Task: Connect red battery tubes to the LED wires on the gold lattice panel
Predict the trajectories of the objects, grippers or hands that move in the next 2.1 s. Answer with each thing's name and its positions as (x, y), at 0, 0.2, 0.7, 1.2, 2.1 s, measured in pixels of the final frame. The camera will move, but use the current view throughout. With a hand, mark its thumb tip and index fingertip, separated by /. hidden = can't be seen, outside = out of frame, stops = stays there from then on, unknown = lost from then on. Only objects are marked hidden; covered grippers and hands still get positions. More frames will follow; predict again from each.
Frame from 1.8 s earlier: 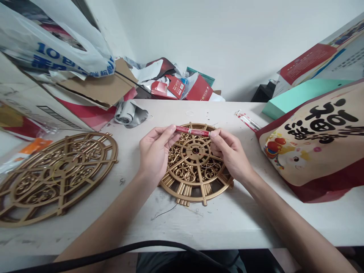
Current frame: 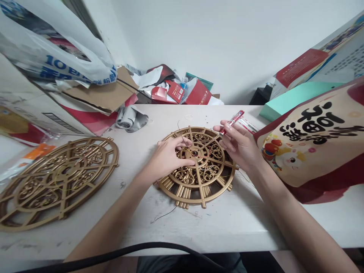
red pen-shaped tool: (231, 123) (235, 124) (240, 125) (236, 126) (253, 123)
right hand: (226, 125)/(220, 127) (224, 126)/(223, 126) (232, 124)/(229, 129) (227, 127)/(226, 129) (242, 120)/(243, 115)

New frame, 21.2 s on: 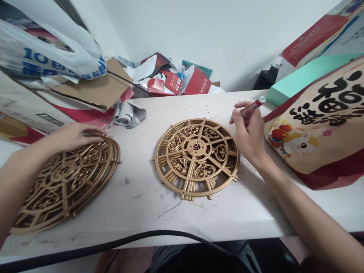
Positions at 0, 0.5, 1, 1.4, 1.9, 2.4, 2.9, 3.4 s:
round gold lattice panel: (66, 172) (65, 172) (64, 173) (68, 170) (69, 170) stops

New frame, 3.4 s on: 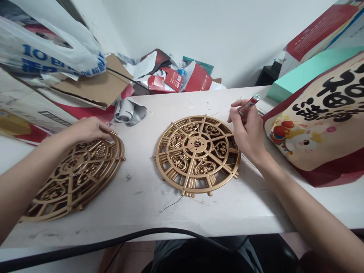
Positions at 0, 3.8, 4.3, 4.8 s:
left hand: (113, 136)/(113, 135) (122, 156)/(111, 150) (101, 136)/(113, 132) (106, 135)/(109, 134)

